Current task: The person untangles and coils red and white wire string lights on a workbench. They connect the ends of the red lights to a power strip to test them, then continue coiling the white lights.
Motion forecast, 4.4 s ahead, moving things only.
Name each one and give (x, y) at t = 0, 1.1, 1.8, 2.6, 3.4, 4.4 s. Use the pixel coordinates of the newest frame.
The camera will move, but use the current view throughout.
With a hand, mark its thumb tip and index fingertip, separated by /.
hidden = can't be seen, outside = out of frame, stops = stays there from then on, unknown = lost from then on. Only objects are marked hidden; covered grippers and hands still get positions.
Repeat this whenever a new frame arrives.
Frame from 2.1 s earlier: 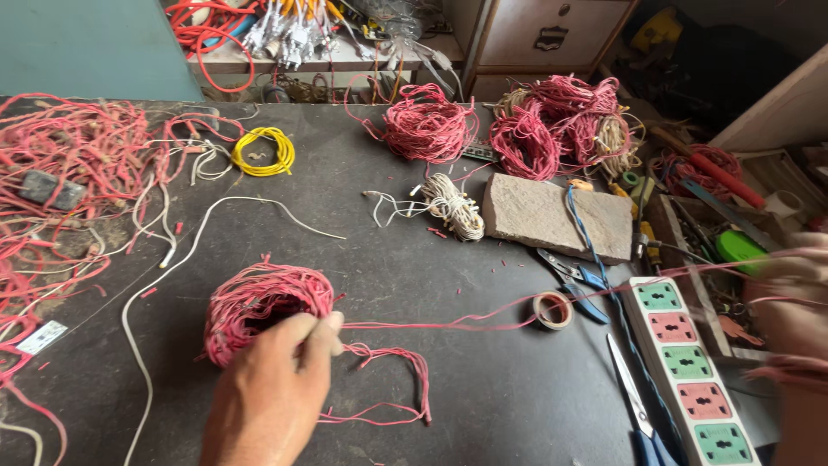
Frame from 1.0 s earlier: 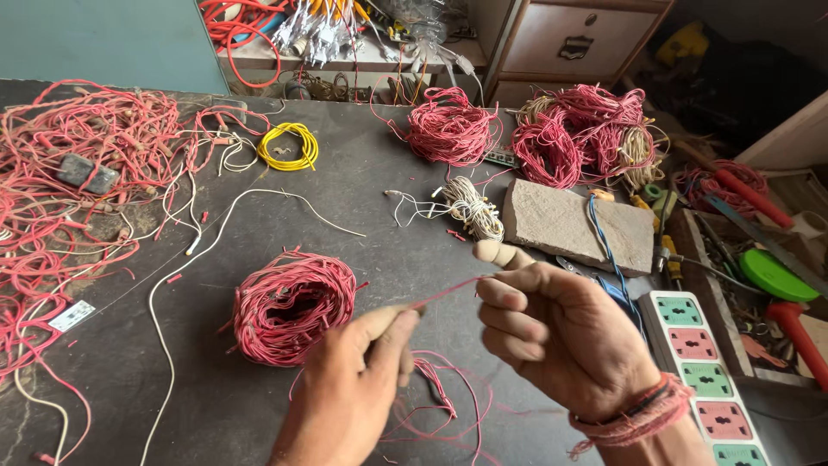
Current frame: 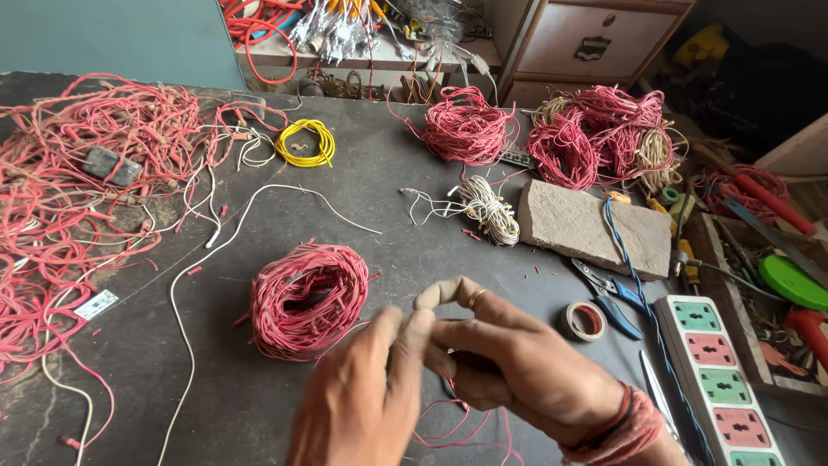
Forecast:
coil of red string lights: (308, 300) (311, 300) (319, 288) (314, 293) (311, 288) (313, 284)
left hand: (433, 327)/(406, 329) (398, 308)/(408, 322) (325, 279)/(341, 278) (390, 297)/(389, 279) (379, 296)/(374, 281) (368, 291)/(374, 281)
right hand: (446, 324)/(427, 316) (459, 283)/(435, 281) (422, 325)/(403, 324) (415, 345)/(401, 333) (446, 296)/(432, 300) (431, 310)/(404, 280)

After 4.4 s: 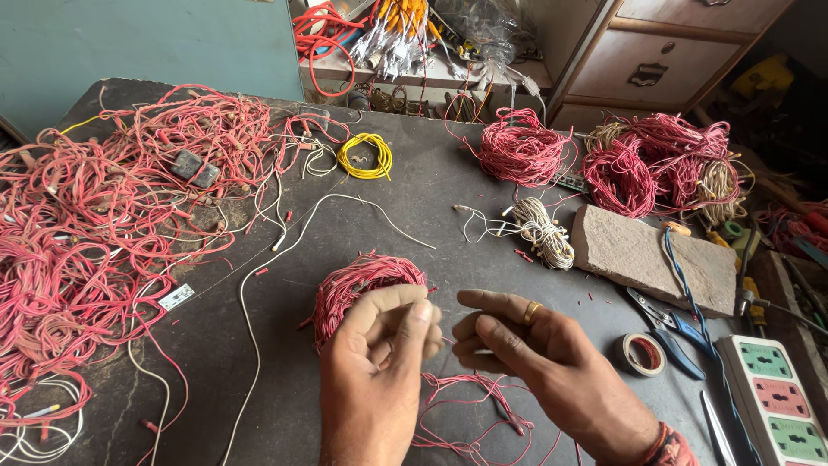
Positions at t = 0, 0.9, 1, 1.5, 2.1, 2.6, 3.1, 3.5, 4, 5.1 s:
coil of red string lights: (369, 293) (366, 295) (365, 295) (367, 298) (368, 300) (369, 304) (369, 307) (369, 307) (355, 309) (380, 290)
left hand: (423, 304)/(426, 294) (406, 288)/(439, 286) (407, 289)/(442, 288) (411, 294)/(448, 294) (442, 309)/(459, 305) (461, 329)/(470, 316) (475, 345)/(485, 326) (472, 349)/(484, 324) (587, 333)/(587, 319) (651, 337)/(656, 345)
right hand: (484, 328)/(454, 296) (492, 325)/(477, 321) (492, 322)/(478, 324) (498, 320)/(479, 321) (495, 326)/(478, 331) (521, 299)/(496, 286) (508, 305)/(483, 314) (507, 305)/(485, 309) (745, 394)/(742, 388) (759, 425)/(756, 440)

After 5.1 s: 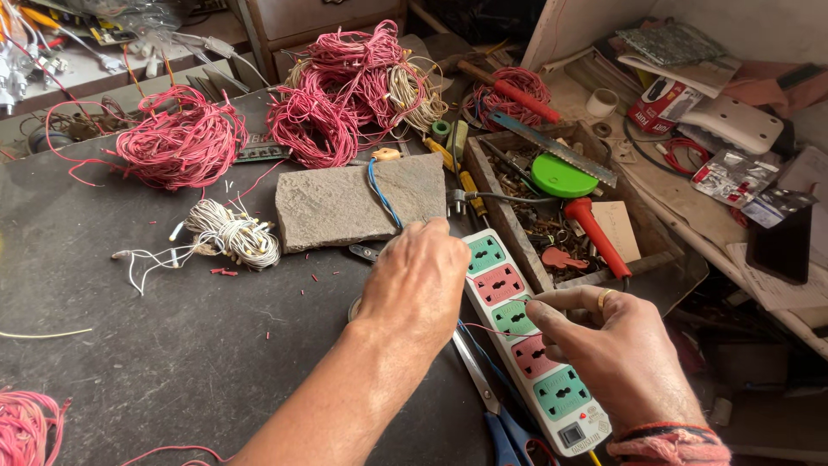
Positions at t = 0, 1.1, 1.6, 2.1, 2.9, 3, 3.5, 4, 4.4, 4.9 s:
coil of red string lights: (26, 431) (28, 437) outside (54, 450) (51, 455) (53, 456) (53, 454) (52, 454) (45, 454) (66, 441)
left hand: (426, 268)/(432, 274) (445, 283)/(446, 267) (494, 277)/(496, 265) (516, 276)/(509, 262) (510, 278)/(502, 267) (512, 280)/(503, 267) (515, 278)/(508, 264) (520, 277)/(509, 265) (476, 228)/(468, 244) outside
right hand: (527, 302)/(537, 311) (509, 300)/(516, 306) (533, 296)/(537, 293) (548, 290)/(545, 282) (547, 284)/(544, 290) (548, 285)/(546, 291) (548, 289)/(548, 292) (549, 283)/(550, 291) (524, 278)/(524, 274) (408, 315)/(409, 299)

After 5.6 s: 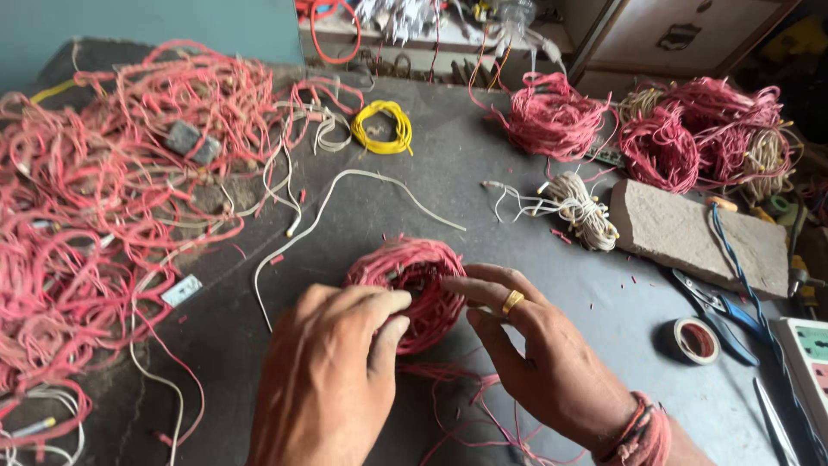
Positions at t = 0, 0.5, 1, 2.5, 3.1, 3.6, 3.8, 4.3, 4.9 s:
coil of red string lights: (406, 294) (413, 322) (413, 325) (417, 345) (417, 351) stops
left hand: (405, 319)/(403, 294) (414, 345)/(407, 336) (410, 342)/(402, 341) (419, 360)/(409, 357) (436, 356)/(429, 341) (432, 360)/(429, 342) (427, 363)/(432, 340) (429, 362)/(435, 342) (430, 349)/(428, 332)
right hand: (474, 323)/(445, 288) (477, 351)/(463, 333) (458, 367)/(457, 341) (461, 367)/(456, 343) (455, 363)/(455, 352) (462, 358)/(454, 346) (462, 364)/(455, 355) (466, 359)/(454, 349) (500, 329)/(492, 324)

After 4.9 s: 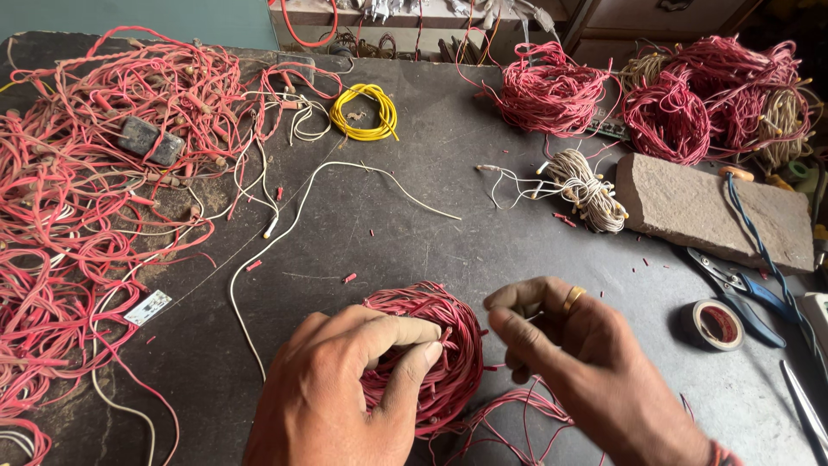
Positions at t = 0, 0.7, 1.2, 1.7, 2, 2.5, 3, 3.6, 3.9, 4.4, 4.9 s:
coil of red string lights: (419, 356) (404, 357) (403, 372) (353, 275) (298, 276) (244, 279) (425, 332) (229, 289) (238, 298) (364, 327) (421, 349)
left hand: (429, 352)/(426, 333) (393, 325)/(327, 284) (386, 363)/(337, 323) (332, 283)/(331, 242) (269, 280)/(272, 240) (260, 271)/(232, 232) (472, 370)/(414, 297) (285, 278)/(227, 243) (291, 274)/(234, 220) (403, 335)/(382, 266) (462, 389)/(405, 277)
right hand: (503, 325)/(495, 319) (454, 355)/(460, 311) (449, 370)/(445, 306) (486, 327)/(455, 293) (409, 454)/(417, 444) (530, 358)/(534, 384) (517, 283)/(467, 291) (614, 231)/(591, 240) (594, 296)/(591, 239) (496, 311)/(503, 335) (449, 324)/(435, 309)

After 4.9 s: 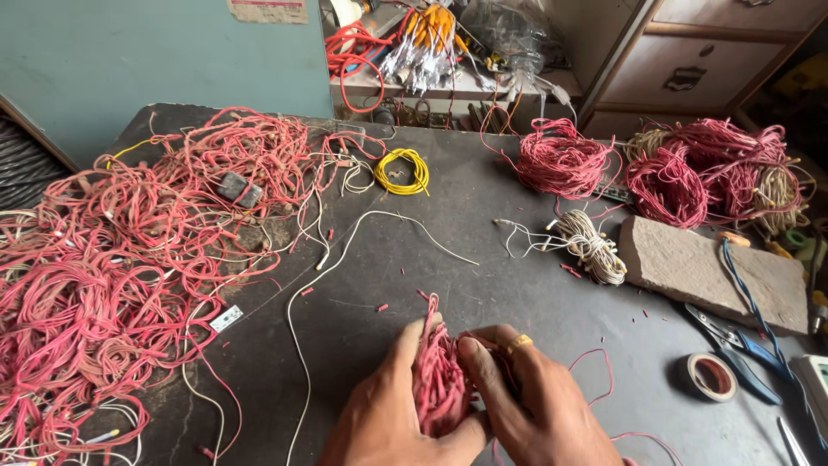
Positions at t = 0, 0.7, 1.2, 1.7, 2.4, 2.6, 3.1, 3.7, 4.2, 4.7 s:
coil of red string lights: (439, 375) (395, 331) (427, 364) (412, 355) (422, 347) (440, 346) (444, 360) (437, 363) (448, 351) (436, 337)
left hand: (473, 415)/(428, 312) (399, 305)/(392, 301) (377, 318)/(392, 317) (431, 331)/(416, 308) (444, 335)/(414, 287) (458, 370)/(431, 297) (440, 382)/(434, 295) (432, 369)/(436, 298) (429, 331)/(435, 314) (400, 318)/(398, 312)
right hand: (464, 353)/(453, 341) outside/(424, 427) (526, 355)/(538, 387) (468, 378)/(465, 343) (475, 383)/(467, 366) (481, 387)/(459, 369) (473, 382)/(464, 364) (468, 382)/(469, 374) (474, 370)/(465, 374) (459, 401)/(445, 400)

